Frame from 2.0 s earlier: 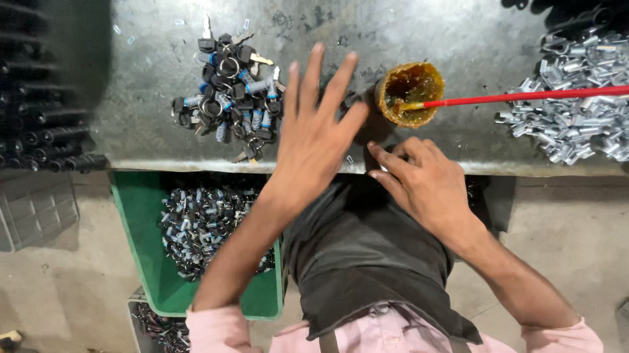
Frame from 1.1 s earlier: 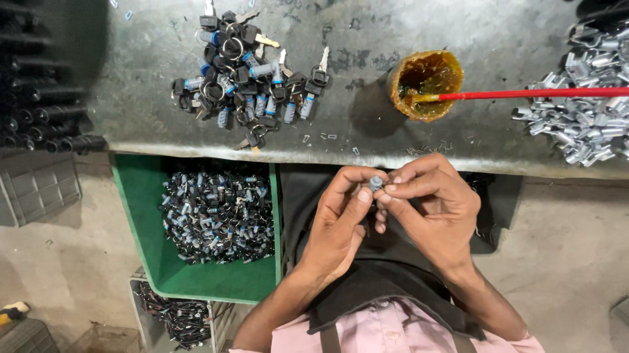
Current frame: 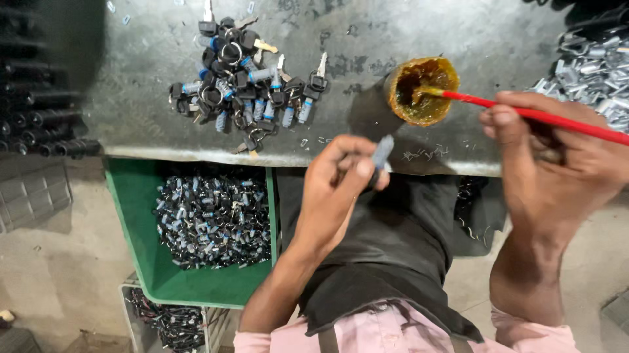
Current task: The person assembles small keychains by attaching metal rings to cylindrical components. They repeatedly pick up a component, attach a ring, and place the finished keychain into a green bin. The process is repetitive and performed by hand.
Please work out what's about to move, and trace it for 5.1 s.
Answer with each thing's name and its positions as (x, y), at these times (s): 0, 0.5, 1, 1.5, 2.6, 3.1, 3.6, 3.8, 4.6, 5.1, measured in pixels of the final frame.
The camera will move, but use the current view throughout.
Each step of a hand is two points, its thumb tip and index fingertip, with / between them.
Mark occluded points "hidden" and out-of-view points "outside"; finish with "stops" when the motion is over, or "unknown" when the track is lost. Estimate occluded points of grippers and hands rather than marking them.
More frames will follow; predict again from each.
red-handled brush: (521, 113) (533, 138) (524, 100) (524, 100) (524, 100) (524, 100) (544, 142) (541, 150) (518, 112) (518, 112)
lock cylinder with keys: (380, 157) (394, 149) hidden hidden hidden hidden hidden hidden hidden hidden
lock cylinder with keys: (309, 100) (309, 100) (309, 100) (314, 125) (365, 185) (354, 169) (385, 129) (392, 142) hidden hidden
left hand: (370, 164)/(373, 154) (375, 149)/(388, 142) (269, 193)/(260, 181) (317, 138)/(303, 128) (354, 186)/(367, 179) (348, 184)/(351, 167) (368, 134)/(378, 126) (370, 145)/(384, 138) (306, 75)/(293, 53) (227, 141)/(253, 130)
right hand: (512, 120)/(512, 112) (542, 120)/(540, 113) (409, 182)/(404, 159) (429, 187)/(428, 178) (374, 191)/(384, 186) (488, 121)/(521, 89) (591, 140)/(581, 139) (546, 139)/(540, 140) (420, 194)/(418, 172) (336, 184)/(324, 156)

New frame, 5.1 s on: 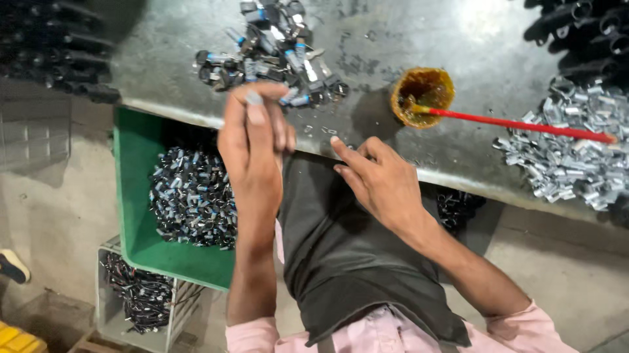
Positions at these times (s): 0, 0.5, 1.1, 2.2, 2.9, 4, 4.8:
red-handled brush: (511, 125) (511, 125) (511, 125) (511, 125) (524, 146) (512, 106) (512, 106)
lock cylinder with keys: (255, 101) (282, 159) (350, 157) (373, 183) (382, 120) hidden hidden
black key with ring: hidden hidden hidden hidden hidden (367, 194) (392, 188)
left hand: (255, 100)/(281, 95) (300, 161)/(302, 153) (359, 157)/(350, 159) (368, 180)/(382, 175) (370, 119)/(382, 120) (352, 185)/(351, 162) (318, 91)/(303, 64)
right hand: (340, 170)/(334, 141) (329, 162)/(329, 150) (370, 173)/(375, 165) (397, 183)/(426, 149) (531, 128)/(530, 126) (384, 171)/(351, 161) (389, 195)/(371, 174)

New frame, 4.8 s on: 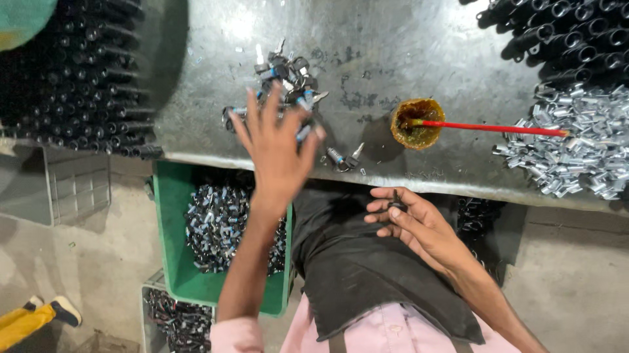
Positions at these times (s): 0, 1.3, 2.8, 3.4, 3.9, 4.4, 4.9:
red-handled brush: (488, 127) (488, 127) (488, 127) (488, 127) (488, 127) (517, 147) (490, 126)
lock cylinder with keys: hidden (270, 140) (371, 191) (373, 193) (366, 173) (377, 146) (333, 221)
left hand: (322, 129)/(307, 110) (277, 141)/(273, 136) (363, 197)/(371, 188) (365, 199)/(375, 191) (357, 185)/(364, 175) (365, 150)/(375, 144) (324, 219)/(339, 202)

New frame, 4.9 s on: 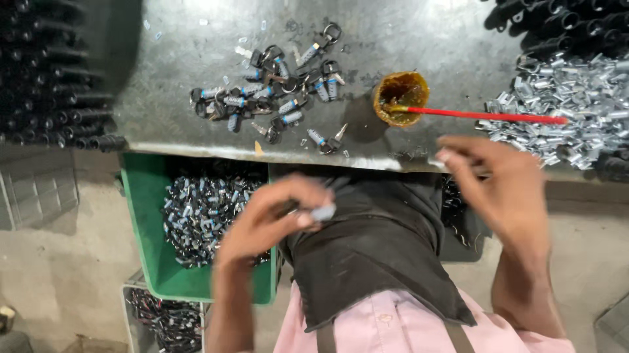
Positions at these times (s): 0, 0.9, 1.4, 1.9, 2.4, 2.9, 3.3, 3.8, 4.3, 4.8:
red-handled brush: (477, 115) (477, 115) (477, 115) (477, 115) (477, 115) (477, 115) (501, 117) (501, 132) (473, 123) (473, 123)
lock cylinder with keys: (323, 142) (297, 167) (321, 177) (335, 180) (351, 183) (358, 188) (354, 161) (366, 136) hidden hidden
left hand: (310, 212)/(325, 192) (297, 162)/(308, 164) (325, 173)/(330, 175) (338, 183)/(346, 171) (339, 179)/(353, 171) (349, 184)/(364, 176) (348, 167)/(348, 155) (350, 141)/(361, 133) (265, 215)/(265, 205) (293, 128)/(286, 115)
right hand: (443, 154)/(443, 138) (384, 174)/(374, 156) (382, 173)/(379, 164) (387, 179)/(386, 170) (363, 187)/(368, 181) (387, 180)/(409, 146) (471, 103)/(478, 94) (482, 126)/(481, 120) (382, 183)/(377, 159) (390, 181)/(389, 173)

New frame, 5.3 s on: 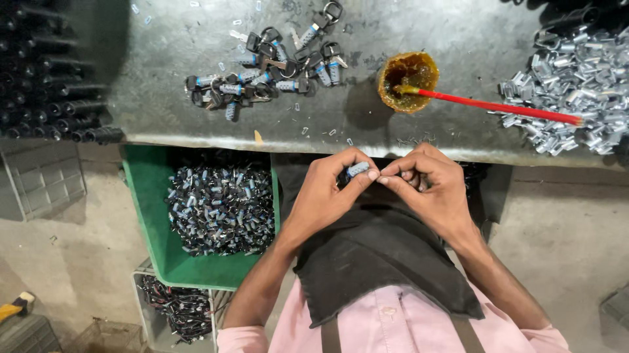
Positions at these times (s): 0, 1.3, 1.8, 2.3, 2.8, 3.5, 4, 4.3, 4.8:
red-handled brush: (489, 106) (489, 106) (489, 106) (498, 109) (525, 125) (506, 99) stops
lock cylinder with keys: (355, 171) (372, 159) (379, 167) (374, 147) (379, 118) hidden hidden hidden hidden
lock cylinder with keys: (294, 86) (294, 86) (294, 86) (294, 86) (294, 86) (294, 86) (274, 103) (300, 155) (352, 175)
left hand: (373, 174)/(370, 172) (364, 164)/(378, 155) (370, 171)/(385, 160) (361, 153)/(363, 142) (362, 122)/(374, 119) (269, 168)/(265, 151) (267, 103)/(263, 96) (292, 145)/(318, 143) (345, 174)/(360, 155)
right hand: (386, 181)/(389, 173) (381, 167)/(387, 160) (385, 174)/(398, 165) (470, 103)/(485, 90) (525, 123)/(520, 120) (374, 169)/(370, 141) (373, 165)/(371, 139) (376, 166)/(369, 139) (388, 177)/(393, 171)

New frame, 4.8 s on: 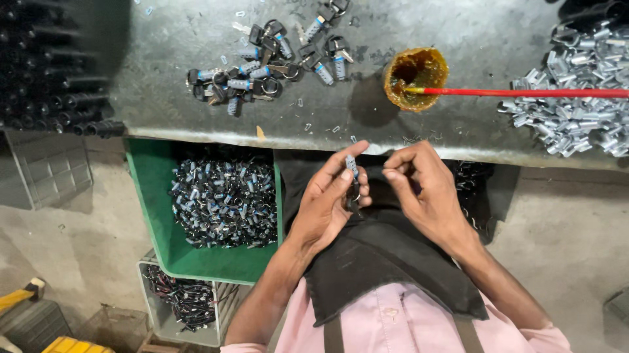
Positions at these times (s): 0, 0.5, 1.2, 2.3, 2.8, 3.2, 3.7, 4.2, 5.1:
red-handled brush: (517, 92) (517, 92) (532, 105) (505, 88) stops
lock cylinder with keys: (352, 172) (367, 167) (372, 157) hidden hidden hidden hidden hidden hidden
lock cylinder with keys: (320, 20) (320, 20) (320, 20) (320, 20) (320, 20) (303, 97) (280, 201) (366, 165) (363, 168)
left hand: (345, 170)/(361, 150) (360, 174)/(372, 161) (360, 158)/(365, 146) (298, 101)/(286, 87) (306, 38)/(288, 10) unknown
right hand: (389, 173)/(395, 166) (379, 174)/(386, 169) (496, 93)/(504, 82) (435, 139)/(439, 123) (406, 167)/(406, 143) (401, 160)/(395, 147) (417, 164)/(407, 161) (385, 168)/(392, 164) (399, 168)/(409, 162)

